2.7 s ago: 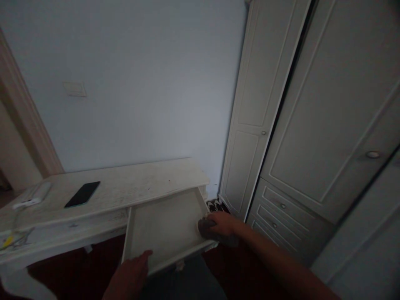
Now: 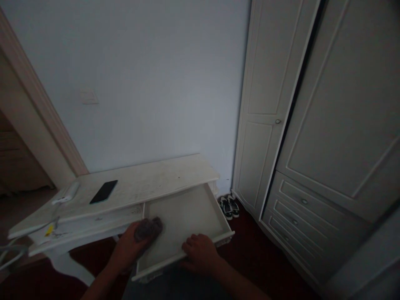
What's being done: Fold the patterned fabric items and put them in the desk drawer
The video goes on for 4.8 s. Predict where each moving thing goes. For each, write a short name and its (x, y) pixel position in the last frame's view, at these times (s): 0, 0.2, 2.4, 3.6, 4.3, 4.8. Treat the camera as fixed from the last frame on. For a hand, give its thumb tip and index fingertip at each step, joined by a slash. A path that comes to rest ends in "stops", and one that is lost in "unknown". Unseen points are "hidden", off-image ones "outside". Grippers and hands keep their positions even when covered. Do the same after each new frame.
gray patterned cloth: (148, 230) (152, 252) (156, 221) (196, 212) (162, 237) (183, 239)
left hand: (150, 232)/(146, 222) (146, 262)/(149, 242) (173, 256)/(172, 234) (171, 246)/(173, 249) (171, 245)/(172, 254) (169, 247)/(171, 256)
right hand: (179, 270)/(186, 252) (180, 267)/(186, 251) (157, 229)/(157, 219) (201, 214)/(198, 200) (169, 251)/(163, 239) (194, 244)/(185, 240)

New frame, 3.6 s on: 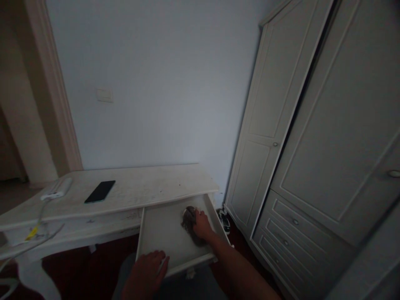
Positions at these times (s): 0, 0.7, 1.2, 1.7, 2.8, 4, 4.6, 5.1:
gray patterned cloth: (191, 223) (153, 249) (176, 252) hidden (187, 245) (180, 213) (154, 247) (200, 248)
left hand: (165, 259)/(166, 262) (165, 257)/(164, 269) (162, 260)/(162, 271) (163, 260)/(161, 272) (162, 260)/(161, 273) (166, 259)/(164, 273) (163, 258)/(164, 263) (164, 254)/(162, 264)
right hand: (196, 226)/(193, 211) (159, 266)/(154, 251) (188, 259)/(177, 253) unknown

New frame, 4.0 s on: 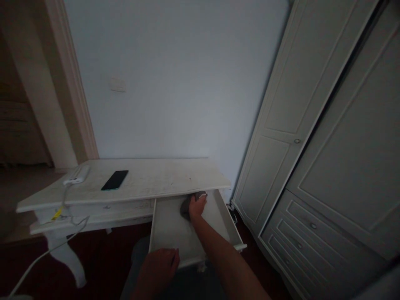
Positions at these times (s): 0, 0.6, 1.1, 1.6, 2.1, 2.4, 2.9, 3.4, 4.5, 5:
gray patterned cloth: (189, 206) (165, 236) (209, 241) (169, 247) (173, 246) (181, 248) (167, 256) (191, 251) (171, 249) (175, 251)
left hand: (177, 249)/(174, 262) (174, 248)/(175, 252) (175, 244)/(173, 253) (167, 237)/(166, 235) (163, 240)/(167, 235) (160, 237)/(162, 234) (156, 239)/(161, 238) (163, 237)/(165, 244) (161, 239)/(162, 251) (156, 237)/(158, 252)
right hand: (189, 199)/(194, 192) (165, 240)/(163, 235) (211, 250)/(206, 244) (164, 256)/(165, 255) (179, 249)/(169, 246) (193, 251)/(184, 244) (175, 270)/(168, 250) (206, 272)/(191, 243) (170, 271)/(165, 261) unknown

